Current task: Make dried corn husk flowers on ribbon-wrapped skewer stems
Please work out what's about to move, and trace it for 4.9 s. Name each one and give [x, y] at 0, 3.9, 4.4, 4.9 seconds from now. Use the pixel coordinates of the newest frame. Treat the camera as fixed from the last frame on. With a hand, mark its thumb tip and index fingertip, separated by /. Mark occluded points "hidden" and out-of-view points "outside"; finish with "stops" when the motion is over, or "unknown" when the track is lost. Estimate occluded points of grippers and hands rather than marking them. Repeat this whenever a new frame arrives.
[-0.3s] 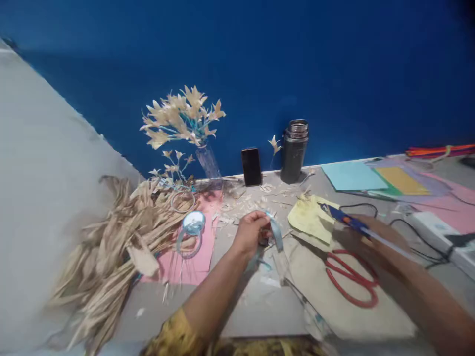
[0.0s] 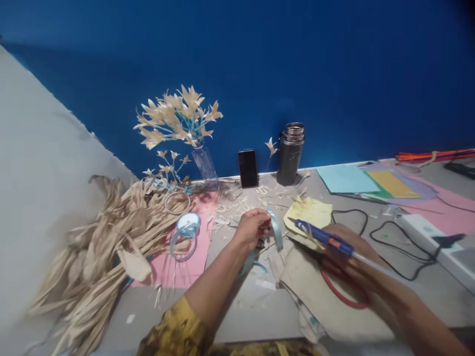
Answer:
blue hot glue gun: [328, 239] [344, 224] [332, 232] [332, 232]
corn husk flower on blue ribbon-wrapped stem: [272, 219] [290, 207] [282, 204] [264, 204]
left hand: [272, 217]/[267, 216] [292, 206]/[285, 205] [285, 202]/[276, 205] [269, 207]/[266, 210]
right hand: [322, 246]/[315, 245] [338, 232]/[338, 234] [309, 246]/[312, 249] [287, 248]/[284, 246]

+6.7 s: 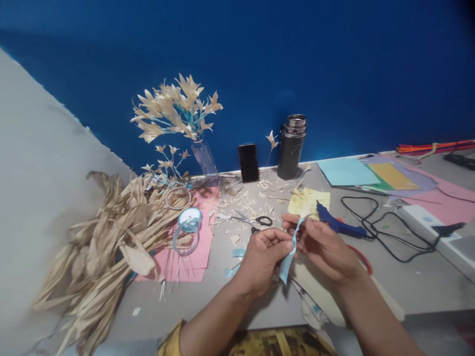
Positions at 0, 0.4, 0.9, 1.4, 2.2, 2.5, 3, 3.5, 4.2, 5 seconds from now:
corn husk flower on blue ribbon-wrapped stem: [296, 233] [296, 238] [290, 236] [295, 246] [288, 237] [285, 241] [285, 241] [277, 238] [275, 216] [266, 234]
left hand: [299, 243]/[293, 245] [299, 247]/[293, 245] [293, 254]/[288, 254] [296, 268]/[290, 264] [287, 260]/[279, 260] [286, 262]/[278, 265] [286, 263]/[277, 265] [275, 263]/[268, 265] [273, 239]/[268, 244] [251, 232]/[256, 238]
right hand: [302, 223]/[288, 222] [297, 226]/[295, 233] [300, 228]/[290, 225] [304, 233]/[295, 234] [284, 244]/[285, 247] [285, 245]/[276, 241] [288, 243]/[279, 241] [271, 248]/[266, 247] [270, 226]/[271, 232] [266, 233]/[257, 234]

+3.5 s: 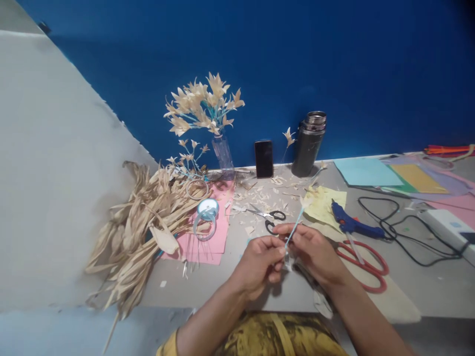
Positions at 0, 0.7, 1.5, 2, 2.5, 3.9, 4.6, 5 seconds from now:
corn husk flower on blue ribbon-wrapped stem: [295, 228] [292, 209] [284, 225] [282, 229] [276, 212] [278, 205] [281, 206] [283, 202]
left hand: [293, 250]/[285, 253] [291, 229]/[285, 234] [267, 223]/[273, 229] [262, 221]/[268, 223] [261, 215]/[268, 218] [279, 223]/[274, 227] [281, 230]/[272, 220] [270, 224]/[274, 229]
right hand: [290, 237]/[284, 236] [288, 217]/[288, 223] [284, 223]/[276, 223] [279, 226]/[272, 225] [275, 212]/[269, 215] [276, 211]/[277, 211] [275, 208]/[281, 213] [275, 208]/[282, 216]

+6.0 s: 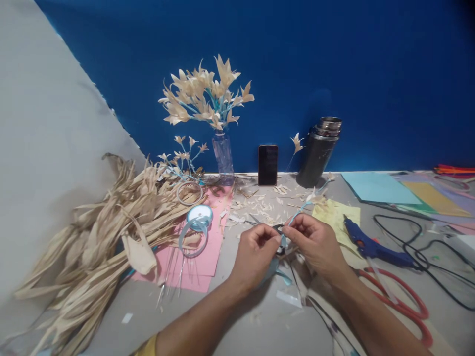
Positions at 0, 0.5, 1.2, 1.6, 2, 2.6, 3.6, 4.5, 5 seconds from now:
blue hot glue gun: [367, 245] [367, 245] [363, 243] [359, 242] [363, 243] [372, 238] [377, 238] stops
corn husk flower on blue ribbon-wrapped stem: [295, 218] [297, 197] [327, 219] [319, 205] [319, 200] [341, 198] [343, 199] stops
left hand: [280, 237]/[277, 243] [292, 214]/[283, 222] [323, 220]/[319, 223] [320, 208]/[314, 214] [317, 209]/[311, 209] [334, 211]/[324, 211] [333, 212]/[321, 209] [327, 211]/[326, 210] [331, 208]/[322, 208]
right hand: [282, 227]/[288, 233] [388, 240]/[371, 228] unknown

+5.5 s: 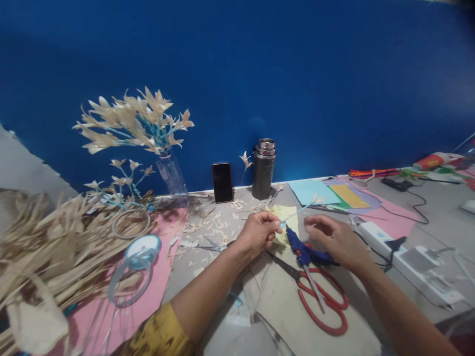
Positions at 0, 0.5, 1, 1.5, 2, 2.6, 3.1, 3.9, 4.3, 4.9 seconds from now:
corn husk flower on blue ribbon-wrapped stem: [295, 214] [302, 214] [288, 224] [295, 236] [276, 257] [259, 250] [265, 229] [244, 220] [229, 233] [227, 233]
left hand: [287, 223]/[277, 224] [294, 245]/[285, 241] [285, 251]/[274, 251] [286, 279]/[278, 284] [264, 289]/[256, 293] [234, 306]/[233, 315] [188, 272]/[190, 287] [172, 241]/[178, 242] [205, 260]/[207, 258] [214, 254]/[211, 249]
right hand: [306, 228]/[304, 226] [296, 218]/[293, 222] [279, 230]/[283, 236] [286, 247]/[287, 255] [267, 272]/[267, 271] [252, 257]/[254, 266] [256, 236]/[262, 245] [230, 231]/[237, 242] [220, 244]/[226, 254] [221, 244]/[226, 254]

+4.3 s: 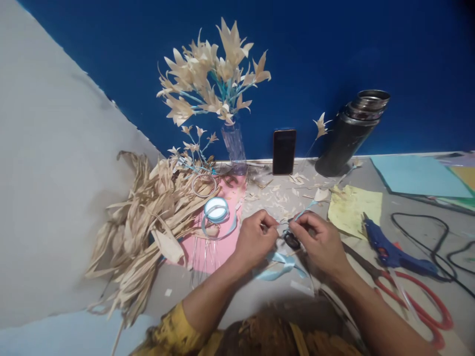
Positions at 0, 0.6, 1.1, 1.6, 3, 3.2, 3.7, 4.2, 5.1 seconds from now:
corn husk flower on blue ribbon-wrapped stem: [301, 213] [300, 213] [297, 218] [299, 217] [301, 220] [303, 218] [306, 212] [326, 203] [317, 207]
left hand: [273, 230]/[275, 230] [289, 233]/[280, 223] [293, 244]/[282, 227] [292, 245]/[281, 226] [295, 243]/[280, 228] [295, 246]/[282, 229] [295, 247]/[282, 232] [245, 206]/[250, 200] [241, 203]/[248, 209]
right hand: [292, 222]/[297, 233] [292, 222]/[297, 232] [293, 227]/[287, 231] [293, 227]/[293, 232] [293, 230]/[294, 230] [294, 226]/[293, 229] [297, 224]/[301, 226] [319, 208]/[320, 214] [307, 214]/[310, 222]

